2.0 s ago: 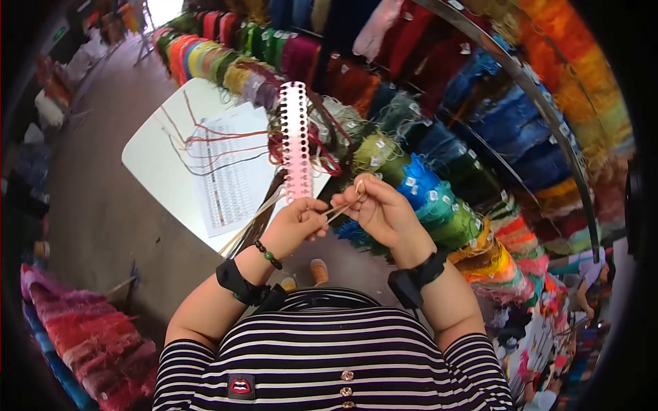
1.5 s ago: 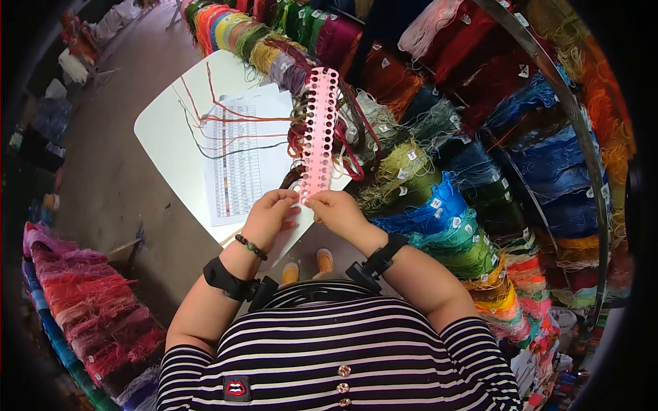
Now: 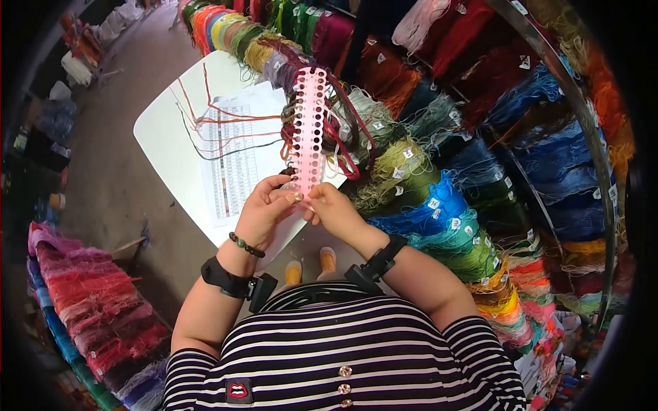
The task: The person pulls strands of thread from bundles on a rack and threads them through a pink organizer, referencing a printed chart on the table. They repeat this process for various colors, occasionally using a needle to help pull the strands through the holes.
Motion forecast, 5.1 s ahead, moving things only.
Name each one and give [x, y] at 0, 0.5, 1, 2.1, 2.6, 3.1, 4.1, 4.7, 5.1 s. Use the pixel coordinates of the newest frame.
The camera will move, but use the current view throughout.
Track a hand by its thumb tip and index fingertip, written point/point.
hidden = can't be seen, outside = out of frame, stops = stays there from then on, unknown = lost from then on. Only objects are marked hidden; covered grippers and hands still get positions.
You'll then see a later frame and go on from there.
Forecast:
pink thread organizer: [309, 135] [310, 133] [311, 139] [291, 169] [353, 140] [411, 70] [336, 170] stops
beige thread strands: [297, 195] [296, 194] [303, 209] [265, 230] hidden hidden hidden hidden hidden
left hand: [291, 195]/[288, 180] [292, 195]/[293, 175] [304, 216]/[304, 186] [272, 243]/[274, 237] [228, 219]/[230, 205] [231, 235]/[226, 215] unknown
right hand: [309, 200]/[310, 198] [311, 199]/[311, 199] [314, 190]/[321, 193] [305, 210]/[308, 194] [411, 143]/[406, 139] [425, 58]/[407, 59] [445, 254]/[440, 248] [468, 305]/[465, 301] [492, 311]/[494, 304]

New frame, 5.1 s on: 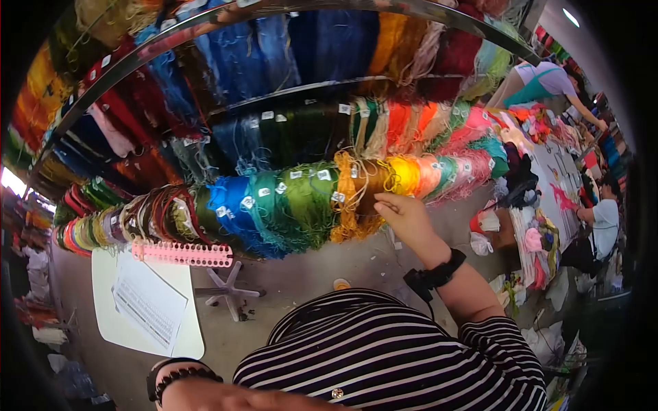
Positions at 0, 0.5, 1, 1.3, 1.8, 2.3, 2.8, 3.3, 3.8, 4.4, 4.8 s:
bunch of brown thread strands: hidden hidden hidden hidden hidden [377, 204] [380, 202] [367, 197] [305, 250] [305, 257] [306, 264]
left hand: outside [331, 198]/[338, 198] [368, 200]/[371, 198] [368, 200]/[372, 199] [363, 202]/[368, 200] [372, 201]/[377, 198] [375, 198]/[380, 195] [369, 202]/[373, 207] [265, 297]/[268, 303] [245, 352]/[243, 350] [295, 249]/[300, 254]
right hand: [378, 207]/[377, 198] [383, 197]/[382, 197] [383, 202]/[380, 202] [384, 204]/[380, 200] [379, 198]/[377, 197] [388, 201]/[381, 201] [387, 206]/[378, 202] [388, 196]/[377, 174] [387, 194]/[370, 171] [383, 207]/[384, 196] [378, 201]/[377, 200]

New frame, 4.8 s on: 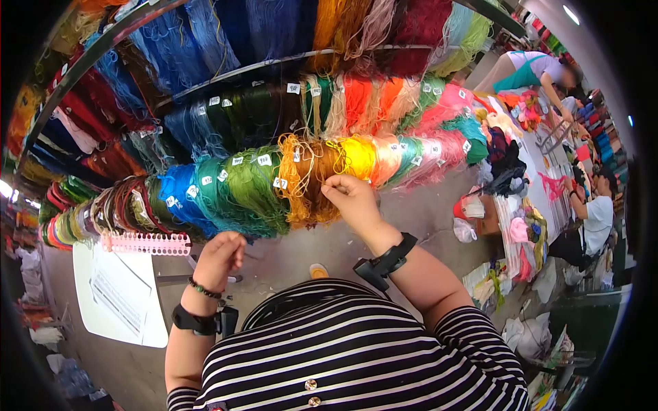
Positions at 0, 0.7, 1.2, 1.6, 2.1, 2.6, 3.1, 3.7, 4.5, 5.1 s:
pink thread organizer: [147, 244] [147, 244] [147, 244] [147, 244] [147, 244] [147, 244] [147, 244] [147, 244] [140, 244] [126, 267]
bunch of brown thread strands: [248, 255] [325, 187] [299, 194] [241, 290] [210, 313] [147, 358] [83, 299] [71, 301] [124, 213] [127, 272]
left hand: [237, 239]/[242, 244] [317, 185]/[327, 186] [290, 209]/[296, 216] [211, 348]/[210, 350] [175, 362]/[180, 362] [142, 359]/[151, 357] [150, 339]/[157, 335] [147, 326]/[154, 321] [108, 245]/[106, 244] [72, 271]/[75, 269]
right hand: [325, 188]/[325, 186] [334, 193]/[331, 192] [328, 180]/[319, 154] [320, 180]/[306, 147] [218, 252]/[201, 235] [144, 354]/[140, 347] [31, 306]/[41, 306] unknown

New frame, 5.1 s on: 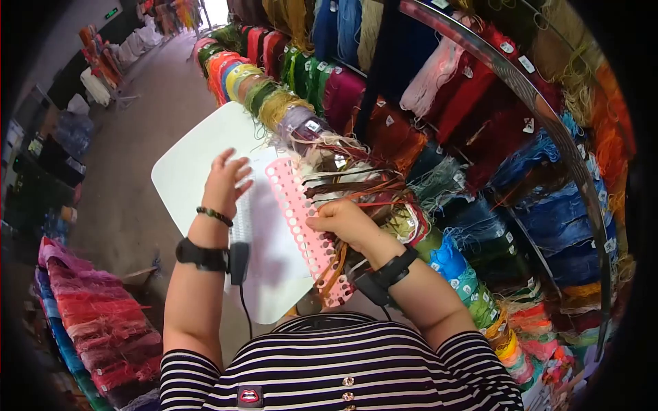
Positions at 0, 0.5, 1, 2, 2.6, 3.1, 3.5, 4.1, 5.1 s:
pink thread organizer: [306, 230] [288, 236] [293, 242] [294, 253] [299, 257] [300, 225] [306, 224] [299, 208] [300, 229]
bunch of brown thread strands: [334, 265] [313, 259] [308, 245] [298, 239] [301, 243] [238, 199] [202, 209] [204, 177] [215, 184]
left hand: [243, 158]/[242, 154] [254, 190]/[249, 179] [254, 192]/[250, 179] [231, 209]/[228, 200] [260, 218]/[258, 194] [194, 197]/[197, 183] [123, 212]/[143, 212] [116, 220]/[125, 213] [223, 248]/[233, 235]
right hand: [308, 224]/[319, 232] [273, 193]/[276, 195] [262, 183]/[263, 198] [262, 201]/[265, 205] [270, 200]/[272, 200] [274, 195]/[286, 202] [280, 193]/[289, 197] [291, 152]/[293, 162] [455, 341]/[458, 337]

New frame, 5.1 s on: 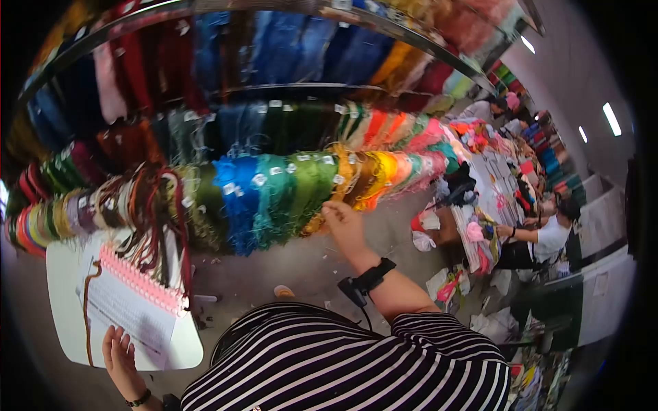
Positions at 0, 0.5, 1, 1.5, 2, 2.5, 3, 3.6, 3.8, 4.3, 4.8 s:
thin golden thread strand: hidden hidden hidden [364, 176] [362, 174] [391, 145] [25, 283] [100, 260] [102, 258] [100, 268] [107, 256]
left hand: [112, 341]/[110, 326] [175, 287]/[174, 274] [221, 257]/[220, 249] [226, 259]/[226, 251] [217, 265]/[220, 256] [181, 282]/[183, 272] [105, 296]/[109, 288] [90, 271]/[95, 266] [98, 265]/[96, 262] [92, 269]/[87, 265] [97, 262]/[93, 256]
right hand: [323, 211]/[323, 205] [360, 192]/[367, 179] [380, 180]/[381, 176] [377, 176]/[381, 174] [373, 176]/[376, 176] [427, 148]/[422, 150] unknown

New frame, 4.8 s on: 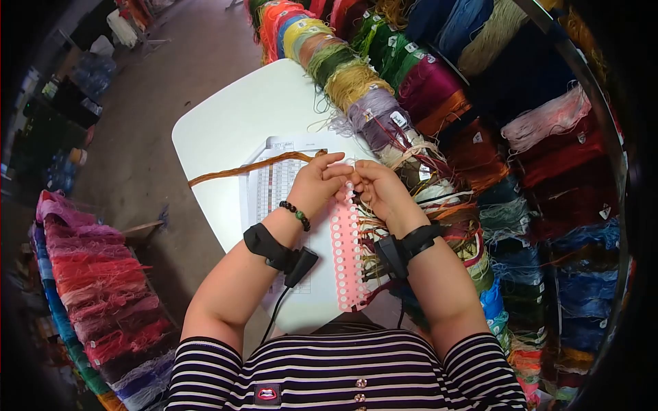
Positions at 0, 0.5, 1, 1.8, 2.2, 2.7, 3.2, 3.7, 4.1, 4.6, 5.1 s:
thin golden thread strand: [351, 179] [331, 179] [326, 177] [268, 166] [258, 188] [258, 188] hidden hidden hidden hidden hidden
thin golden thread strand: hidden hidden hidden hidden hidden hidden hidden hidden [489, 380] [492, 386] [490, 394]
left hand: [343, 175]/[342, 159] [315, 190]/[316, 185] [312, 159]/[313, 163] [199, 133]/[213, 129] [183, 223]/[177, 209] [259, 285]/[262, 273] [287, 284]/[290, 272] [378, 328]/[379, 316] [395, 340]/[395, 329] stops
right hand: [357, 169]/[354, 168] [352, 175]/[349, 172] [346, 179]/[345, 177] [344, 181]/[341, 176] [341, 184]/[339, 179] [399, 272]/[396, 270] [450, 357]/[454, 350] [488, 378]/[492, 375] [487, 382]/[488, 380] [488, 392]/[488, 391] [481, 408]/[480, 406]

